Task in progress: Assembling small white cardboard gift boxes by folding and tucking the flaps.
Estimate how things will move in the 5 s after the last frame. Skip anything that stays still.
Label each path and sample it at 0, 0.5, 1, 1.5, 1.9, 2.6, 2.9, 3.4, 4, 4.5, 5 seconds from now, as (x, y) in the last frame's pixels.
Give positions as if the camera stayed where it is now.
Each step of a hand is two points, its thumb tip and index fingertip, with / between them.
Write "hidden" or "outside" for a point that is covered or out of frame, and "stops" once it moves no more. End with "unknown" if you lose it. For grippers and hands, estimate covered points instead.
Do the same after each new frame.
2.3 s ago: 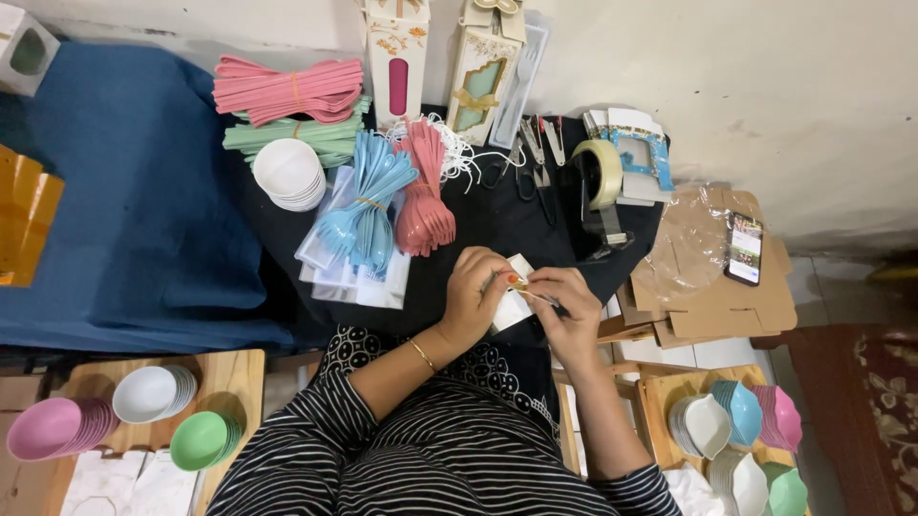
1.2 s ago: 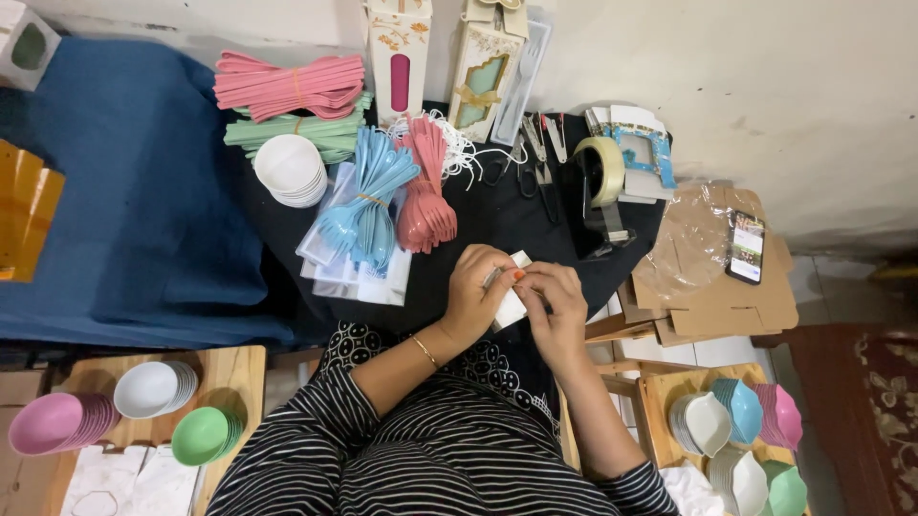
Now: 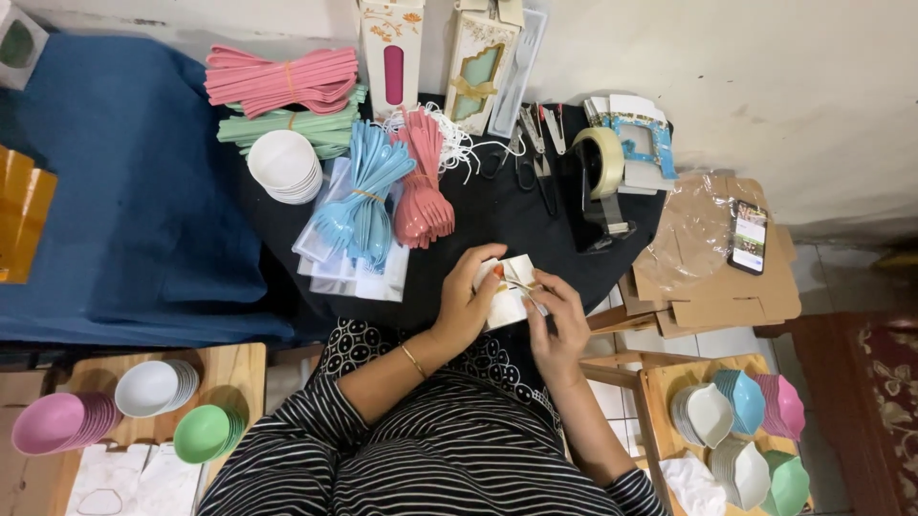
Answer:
left hand: (496, 270)/(504, 248) (514, 301)/(525, 265) (505, 287)/(518, 278) (505, 274)/(519, 279) (509, 274)/(520, 281) (499, 308)/(504, 264) (506, 308)/(505, 261) (503, 314)/(502, 273) (504, 309)/(496, 281) (494, 298)/(505, 280) (485, 279)/(503, 258)
right hand: (528, 298)/(532, 293) (527, 295)/(529, 293) (515, 307)/(520, 303) (513, 311)/(519, 307) (513, 313)/(516, 309) (511, 305)/(511, 301) (511, 307)/(514, 295) (510, 287)/(503, 275) (508, 283)/(505, 267) (509, 318)/(513, 306) (521, 304)/(536, 300)

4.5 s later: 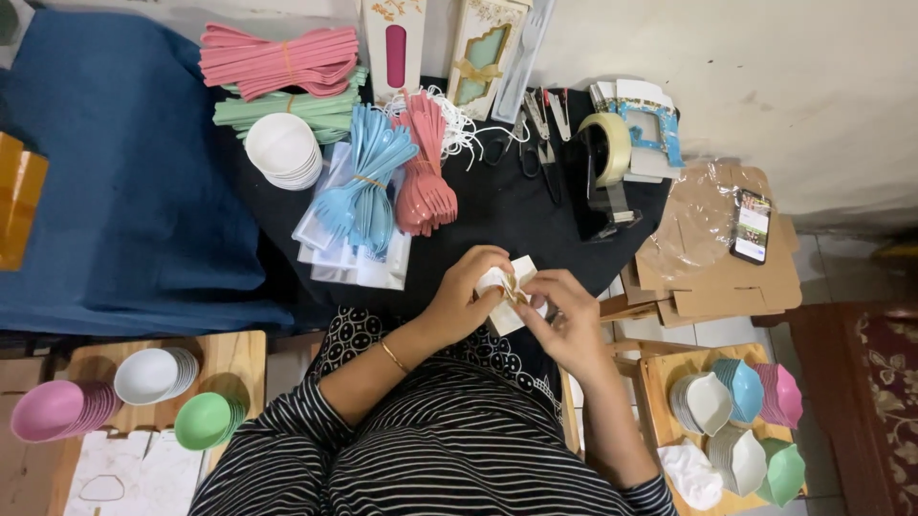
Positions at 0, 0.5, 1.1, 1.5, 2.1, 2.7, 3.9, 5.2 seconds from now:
small white gift box with gold bow and green window: (509, 294) (517, 292) (513, 245) (513, 248) (512, 277) (517, 313) (519, 290) (498, 288)
left hand: (500, 286)/(511, 267) (491, 267)/(509, 245) (491, 259)/(486, 212) (490, 260)/(480, 210) (492, 315)/(491, 241) (490, 325)/(511, 296) (476, 328)/(505, 267) (491, 306)/(491, 230)
right hand: (515, 306)/(520, 294) (528, 292)/(543, 287) (543, 270)/(574, 217) (507, 282)/(550, 219) (515, 306)/(548, 243) (529, 318)/(544, 295) (535, 337)/(546, 270) (535, 315)/(530, 249)

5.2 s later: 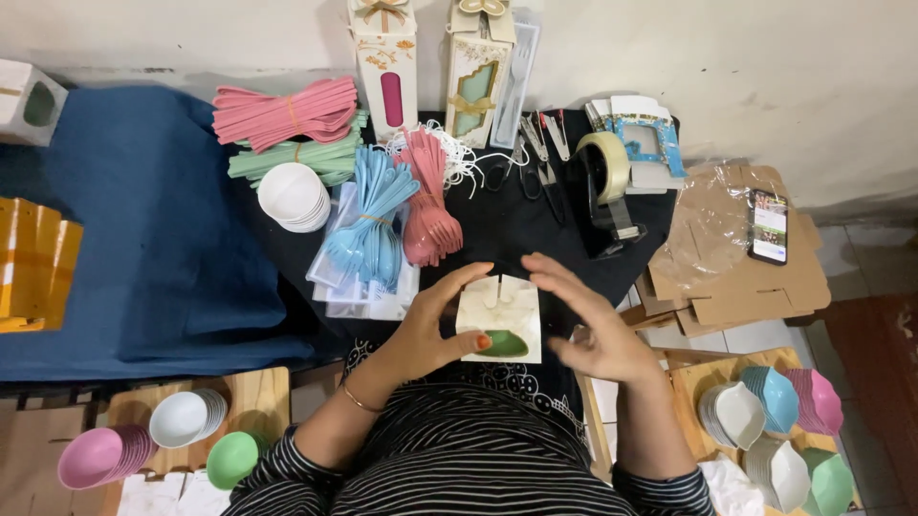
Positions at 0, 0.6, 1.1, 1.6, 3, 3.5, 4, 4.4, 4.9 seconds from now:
small white gift box with gold bow and green window: (499, 318) (503, 272) (494, 266) (496, 256) (557, 308) (537, 247) (509, 218) (514, 220) (517, 216)
white marbled gift box with gold ribbon and window: (29, 103) (29, 103) (29, 103) (29, 103) (96, 107) (287, 106) (352, 113) (339, 122) (88, 90)
left hand: (494, 337)/(490, 261) (476, 297)/(474, 252) (472, 288)/(468, 252) (490, 320)/(437, 226) (124, 113)/(54, 113) (198, 96)/(277, 102) (281, 105)/(348, 110) (273, 118)/(334, 123) (112, 109)/(31, 93)
right hand: (540, 341)/(529, 278) (535, 287)/(525, 255) (527, 280)/(523, 252) (536, 274)/(535, 239) (559, 340)/(594, 289) (538, 281)/(575, 230) (509, 250)/(546, 198) (512, 252)/(549, 200) (516, 251)/(553, 200)

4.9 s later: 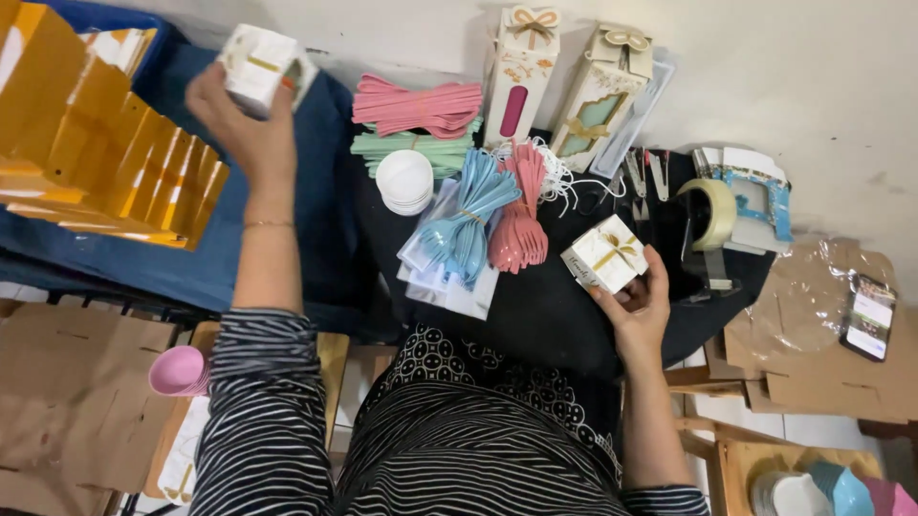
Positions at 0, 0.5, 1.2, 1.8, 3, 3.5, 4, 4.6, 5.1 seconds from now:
small white gift box with gold bow and green window: (605, 257) (604, 261) (590, 294) (590, 314) (592, 290) (591, 290) (588, 290) stops
white marbled gift box with gold ribbon and window: (265, 72) (265, 90) stops
left hand: (277, 90)/(225, 67) (312, 129)/(235, 83) (583, 294)/(588, 253) (584, 293)/(594, 267) (577, 286)/(577, 268) (577, 281)/(579, 272) (575, 285)/(577, 275) (571, 284)/(577, 287) (571, 293)/(577, 290)
right hand: (597, 291)/(647, 250) (603, 292)/(642, 252) (652, 299)/(658, 274) (613, 303)/(628, 294) (601, 304)/(602, 299) (610, 293)/(605, 290) (605, 282)/(597, 287) stops

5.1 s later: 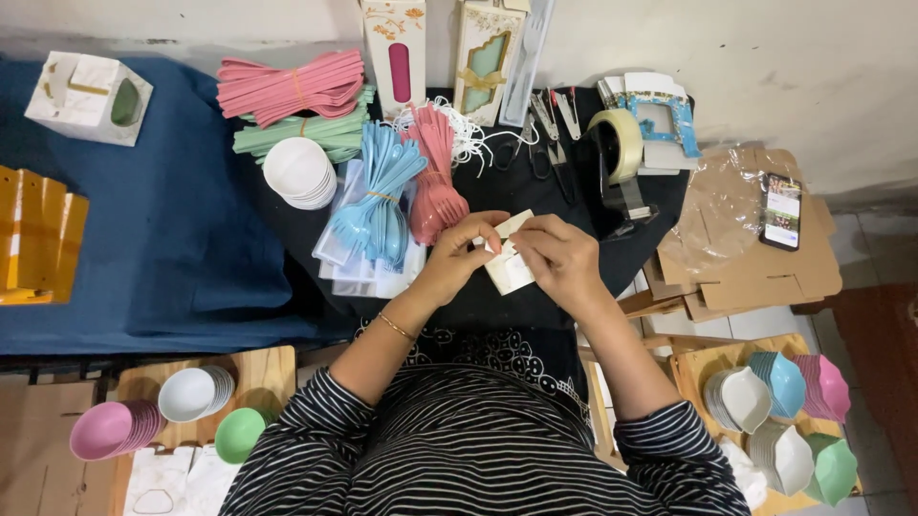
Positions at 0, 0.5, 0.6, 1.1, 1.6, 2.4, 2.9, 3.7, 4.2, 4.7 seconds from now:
left hand: (497, 254)/(502, 250) (505, 258)/(502, 260) (503, 257)/(505, 260) (500, 252)/(505, 255) (500, 251)/(503, 249) (499, 248)/(499, 230) (499, 246)/(499, 223) (493, 237)/(497, 204) (518, 277)/(499, 204) (509, 277)/(503, 220)
right hand: (520, 235)/(512, 242) (519, 240)/(513, 245) (522, 240)/(514, 245) (527, 257)/(527, 248) (536, 264)/(539, 265) (540, 256)/(535, 253) (545, 253)/(532, 245) (530, 216)/(519, 208) (526, 233)/(530, 219) (574, 236)/(573, 214)

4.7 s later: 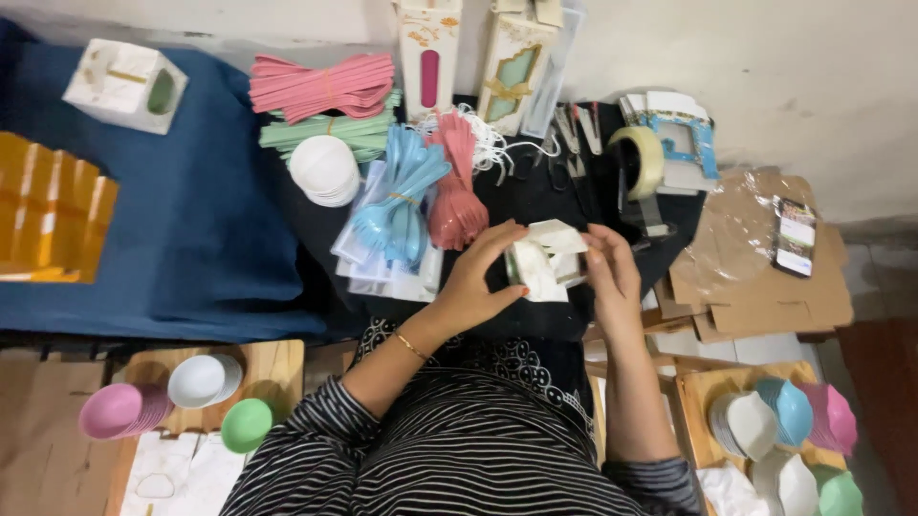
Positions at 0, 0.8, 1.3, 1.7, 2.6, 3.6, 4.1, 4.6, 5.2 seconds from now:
small white gift box with gold bow and green window: (546, 261) (555, 255) (557, 249) (555, 245) (555, 243) (552, 245) stops
white marbled gift box with gold ribbon and window: (126, 86) (152, 73) (413, 151) (459, 175) (449, 181) (518, 149) (534, 163) stops
left hand: (528, 286)/(527, 229) (183, 89)/(106, 42) (353, 130)/(419, 139) (402, 148)/(465, 161) (394, 156)/(453, 168) (527, 102)/(515, 138) (555, 127)/(521, 143) (523, 224)/(553, 188) (536, 268)/(543, 220)
right hand: (595, 250)/(595, 228) (602, 250)/(594, 234) (608, 255)/(597, 239) (607, 250)/(594, 234) (606, 248)/(592, 233) (601, 249)/(593, 231) (596, 252)/(587, 233) (589, 264)/(593, 240) (556, 269)/(558, 260)

